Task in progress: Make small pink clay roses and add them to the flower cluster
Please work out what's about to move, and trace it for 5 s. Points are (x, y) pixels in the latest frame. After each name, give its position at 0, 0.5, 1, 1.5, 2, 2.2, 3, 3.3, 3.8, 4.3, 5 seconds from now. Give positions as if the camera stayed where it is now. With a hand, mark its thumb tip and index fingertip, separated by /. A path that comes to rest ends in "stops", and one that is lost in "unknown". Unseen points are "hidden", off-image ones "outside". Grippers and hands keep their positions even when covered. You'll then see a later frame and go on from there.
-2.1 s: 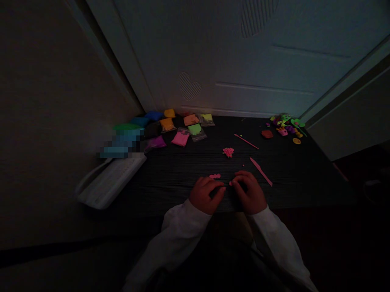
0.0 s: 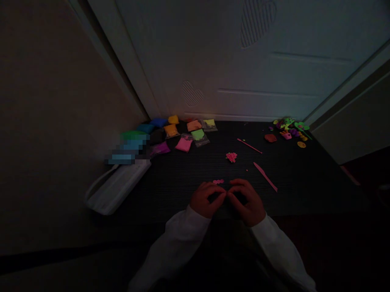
small pink clay petal: (227, 192) (227, 193) (229, 186) (226, 178) stops
left hand: (224, 195)/(226, 193) (225, 196)/(226, 194) (217, 191)/(220, 184) (221, 187)/(224, 178) (217, 185)/(221, 178) (218, 186)/(222, 179) stops
right hand: (231, 196)/(229, 193) (232, 196)/(230, 193) (233, 187)/(233, 186) (230, 179)/(230, 178) (230, 180)/(230, 178) (228, 181)/(229, 180) stops

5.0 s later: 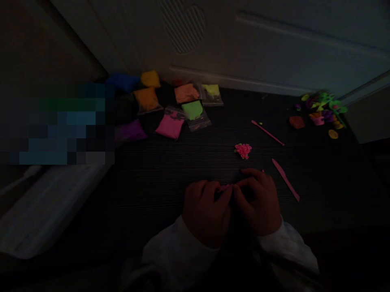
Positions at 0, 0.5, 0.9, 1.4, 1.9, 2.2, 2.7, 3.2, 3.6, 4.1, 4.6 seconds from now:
tiny pink clay piece: (263, 170) (263, 170) (263, 170) (263, 170) (263, 170) (263, 170) (263, 170) (265, 172) (266, 174) stops
left hand: (228, 201)/(233, 186) (228, 201)/(234, 185) (227, 200)/(233, 186) (226, 200)/(231, 186) (220, 198)/(228, 185) (217, 195)/(222, 180) (210, 198)/(218, 188) (212, 198)/(218, 187) stops
right hand: (237, 188)/(237, 188) (247, 196)/(237, 187) (245, 195)/(236, 185) (245, 194)/(235, 185) (242, 195)/(233, 188) (241, 197)/(231, 189) (238, 201)/(227, 191) (267, 178)/(266, 169) (271, 178)/(266, 170) (275, 182)/(274, 169) (275, 184)/(277, 169)

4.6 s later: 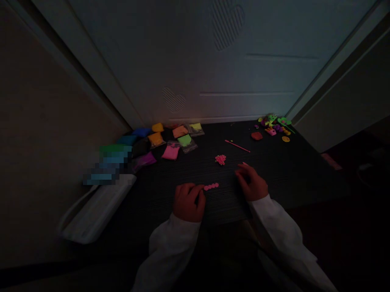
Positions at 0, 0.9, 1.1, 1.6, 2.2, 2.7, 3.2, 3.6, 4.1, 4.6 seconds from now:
right hand: (240, 175)/(239, 165) (239, 175)/(238, 168) (240, 177)/(237, 167) (240, 176)/(237, 168) (245, 179)/(242, 171) (243, 180)/(240, 170) (239, 182)/(235, 173) (241, 188)/(238, 175) (240, 190)/(236, 179) (238, 193)/(235, 180)

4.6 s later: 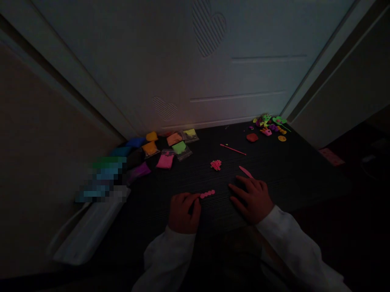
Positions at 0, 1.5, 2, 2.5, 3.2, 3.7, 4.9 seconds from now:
tiny pink clay piece: hidden hidden hidden (232, 181) (232, 179) (222, 189) (226, 189)
right hand: (235, 199)/(232, 186) (239, 197)/(235, 187) (235, 188)/(232, 184) (234, 183)/(235, 182) (235, 180)/(234, 182) (224, 190)/(228, 189) (228, 193)/(224, 188)

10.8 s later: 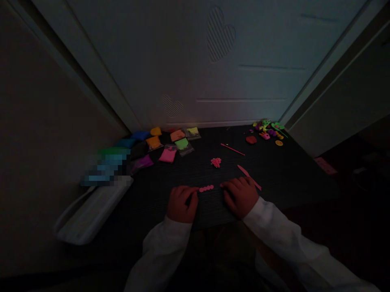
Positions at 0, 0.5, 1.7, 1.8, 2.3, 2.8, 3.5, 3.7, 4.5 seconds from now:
left hand: (196, 193)/(199, 189) (196, 193)/(199, 189) (196, 194)/(199, 189) (196, 193)/(199, 189) (196, 193)/(199, 189) (198, 198)/(202, 188) (195, 201)/(201, 191) (196, 199)/(201, 190) (198, 198)/(202, 190)
right hand: (227, 193)/(223, 184) (227, 193)/(223, 184) (227, 195)/(222, 186) (227, 194)/(222, 186) (229, 188)/(225, 178) (225, 180)/(223, 180) (223, 185)/(223, 183) stops

